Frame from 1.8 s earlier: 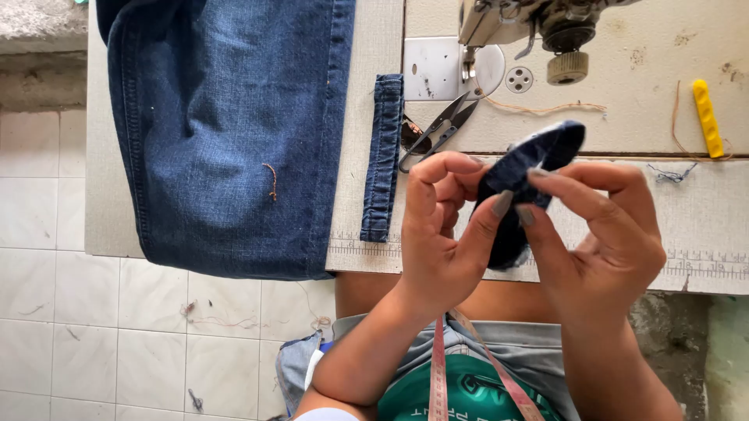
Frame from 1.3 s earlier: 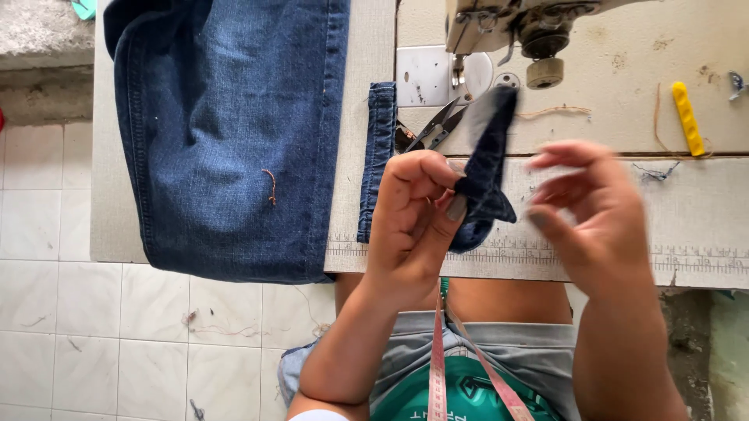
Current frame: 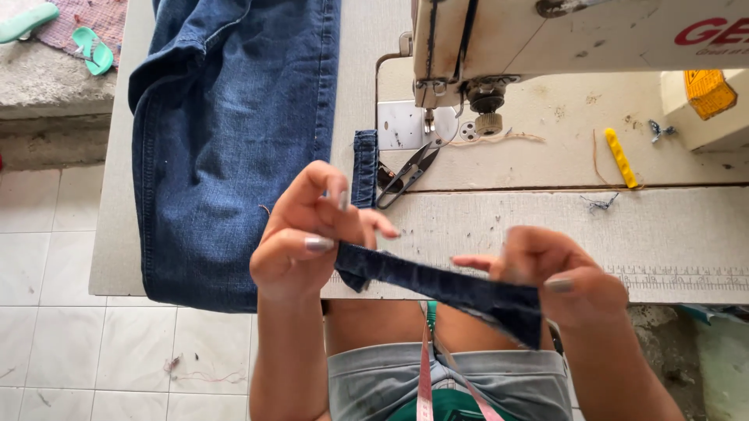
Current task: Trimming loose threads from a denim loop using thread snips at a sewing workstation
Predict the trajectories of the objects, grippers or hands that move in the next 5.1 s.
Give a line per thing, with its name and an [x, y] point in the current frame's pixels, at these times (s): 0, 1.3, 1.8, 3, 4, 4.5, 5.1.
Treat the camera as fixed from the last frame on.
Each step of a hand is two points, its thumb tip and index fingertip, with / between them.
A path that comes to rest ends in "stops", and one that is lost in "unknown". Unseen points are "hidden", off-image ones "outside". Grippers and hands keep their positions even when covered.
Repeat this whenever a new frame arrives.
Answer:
wide denim hem loop: [442, 288] [483, 203] [486, 197] [476, 208] [481, 221] [492, 221] [498, 227]
left hand: [323, 245]/[334, 208] [455, 223]/[448, 223] [456, 220]/[449, 223] [449, 231]/[445, 226] [394, 233]/[405, 205] [472, 252]/[462, 260] [492, 255]/[494, 238]
right hand: [551, 283]/[531, 278] [485, 250]/[489, 214] [482, 252]/[492, 217] [472, 244]/[474, 230] [505, 229]/[496, 219] [497, 271]/[479, 257] [534, 246]/[520, 222]

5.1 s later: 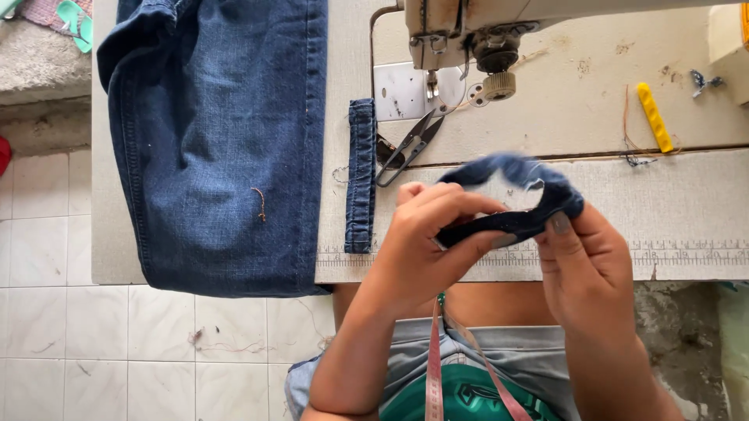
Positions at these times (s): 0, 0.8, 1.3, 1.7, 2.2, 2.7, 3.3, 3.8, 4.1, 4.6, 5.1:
wide denim hem loop: [511, 201] [520, 194] [515, 191] [519, 189] [541, 179] [550, 188] [533, 202] [561, 204] [562, 204] [585, 219] [547, 214]
left hand: [504, 233]/[506, 215] [505, 214]/[506, 214] [463, 214]/[466, 202] [491, 215]/[488, 215] [270, 167]/[275, 155] [506, 244]/[523, 218] [492, 213]/[494, 210] [487, 212]/[484, 208] [517, 231]/[513, 224] [513, 222]/[511, 227] [472, 219]/[472, 186]
right hand: [552, 220]/[536, 194] [528, 237]/[530, 220] [560, 207]/[548, 179] [563, 214]/[559, 186] [606, 186]/[590, 158] [579, 226]/[594, 138] [544, 220]/[546, 180] [535, 242]/[564, 201] [549, 227]/[563, 201] [540, 241]/[577, 215] [579, 216]/[572, 179]

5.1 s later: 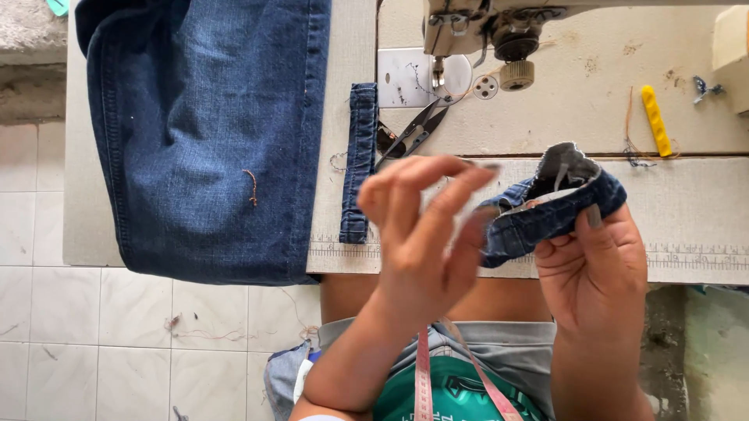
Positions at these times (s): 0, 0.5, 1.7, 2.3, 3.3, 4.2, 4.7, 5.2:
wide denim hem loop: [552, 208] [556, 191] [515, 244] [525, 236] [583, 117] stops
narrow denim hem loop: [359, 158] [359, 158] [359, 158] [359, 158] [359, 158] [426, 167] [467, 185] [481, 175]
black thread snips: [414, 131] [414, 131] [414, 131] [414, 131] [366, 142] [383, 196] [381, 150] [415, 187]
left hand: [487, 207]/[490, 172] [510, 233]/[502, 225] [513, 261]/[513, 222] [485, 234]/[469, 223] [337, 172]/[331, 123] [414, 197]/[398, 166] [411, 147]/[411, 150] [420, 176]/[427, 155]
right hand: [585, 211]/[579, 175] [626, 191]/[579, 149] [527, 220]/[529, 210] [578, 237]/[565, 219] [429, 177]/[424, 170] [445, 177]/[436, 175] [513, 183]/[489, 178] [502, 186]/[497, 186]

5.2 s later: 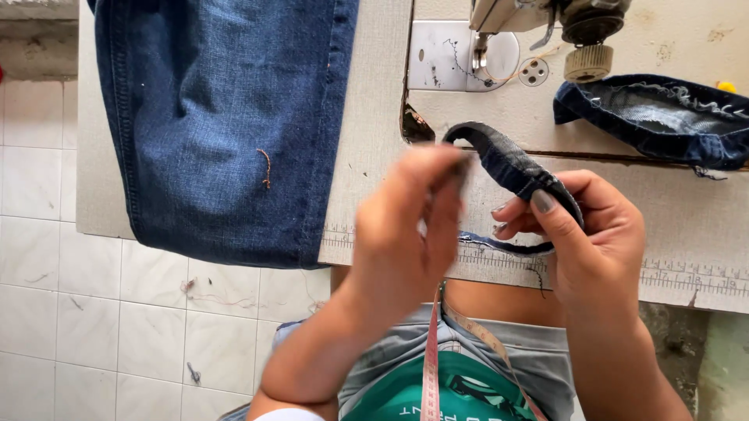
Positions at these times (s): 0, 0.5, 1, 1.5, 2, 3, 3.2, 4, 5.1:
narrow denim hem loop: [517, 181] [523, 171] [519, 178] [524, 170] [524, 167] [529, 168] [529, 167] [493, 155] [520, 172]
black thread snips: [442, 193] [512, 202] [514, 201] [530, 209] [533, 201] [518, 195] [522, 202] [530, 193] [520, 202]
left hand: [451, 184]/[462, 161] [516, 217]/[514, 196] [520, 207]/[514, 200] [528, 222]/[522, 205] [526, 210]/[523, 196] [509, 205]/[511, 193] [517, 210]/[516, 197] [528, 202]/[530, 181] [519, 206]/[516, 200]
right hand: [542, 197]/[535, 195] [554, 205]/[553, 187] [544, 216]/[550, 204] [556, 202]/[569, 204] [554, 208]/[563, 201] [559, 206]/[556, 196] [555, 206]/[547, 181] [541, 213]/[535, 219] [543, 202]/[545, 198]

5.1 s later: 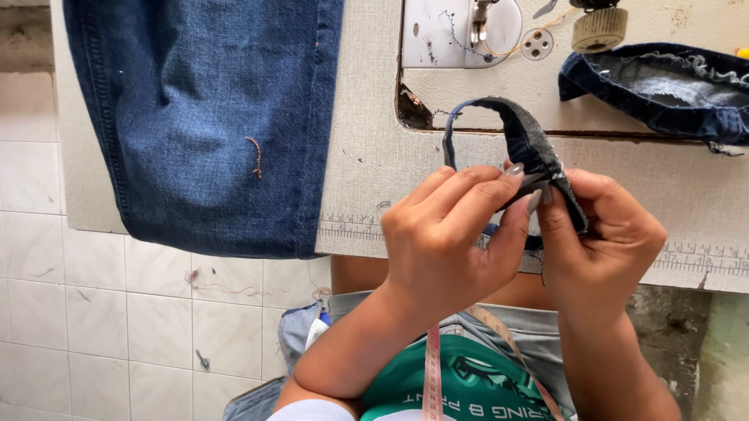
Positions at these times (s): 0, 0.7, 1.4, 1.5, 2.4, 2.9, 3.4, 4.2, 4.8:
narrow denim hem loop: [524, 154] [543, 156] [533, 158] [534, 157] [531, 225] [564, 159] [569, 157] [541, 143] [550, 157]
black thread snips: [524, 188] [518, 187] [512, 188] [511, 184] [548, 160] [557, 245] [562, 229] [549, 221] [541, 226]
left hand: [523, 192]/[520, 186] [530, 186]/[520, 176] [525, 184]/[518, 178] [525, 181]/[516, 175] [554, 168]/[571, 140] [549, 209]/[547, 186] [540, 197]/[552, 188] [527, 208]/[535, 186] [536, 235]/[537, 198]
right hand: [549, 186]/[550, 181] [567, 190]/[571, 161] [557, 189]/[561, 164] [556, 191]/[559, 166] [543, 218]/[547, 199] [560, 198]/[582, 207] [551, 216]/[572, 215] [553, 208]/[544, 229] [569, 199]/[562, 200]

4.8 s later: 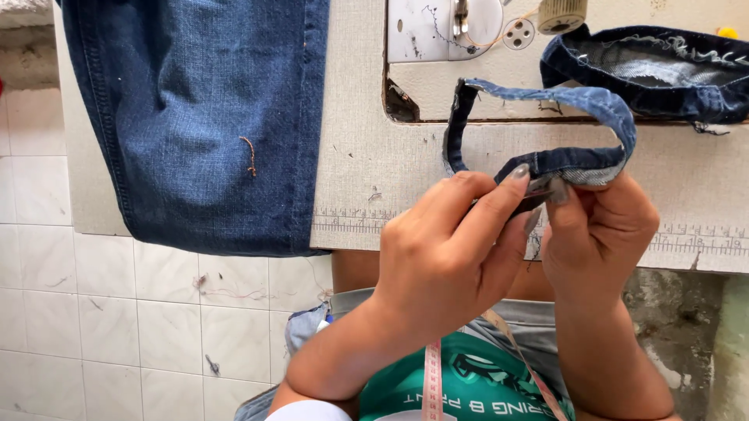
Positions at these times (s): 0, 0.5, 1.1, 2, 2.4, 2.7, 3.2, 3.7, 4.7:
narrow denim hem loop: [541, 140] [546, 138] [541, 132] [514, 117] [523, 132] [527, 133] [536, 133] [529, 129] [523, 143]
black thread snips: [527, 202] [540, 194] [544, 184] [516, 167] [518, 139] [495, 153] [516, 189] [513, 179] [512, 181]
left hand: [522, 212]/[522, 176] [533, 210]/[523, 179] [535, 184]/[523, 190] [511, 171]/[514, 156] [503, 153]/[500, 144] [528, 179]/[505, 122] [520, 197]/[504, 173] [517, 183]/[507, 171] [468, 155]/[499, 157]
right hand: [560, 181]/[554, 183] [562, 196]/[554, 209] [552, 198]/[552, 206] [552, 191]/[531, 176] [524, 185]/[524, 185] [556, 186]/[545, 157] [551, 178]/[551, 162] [529, 191]/[539, 196] [532, 190]/[525, 189]

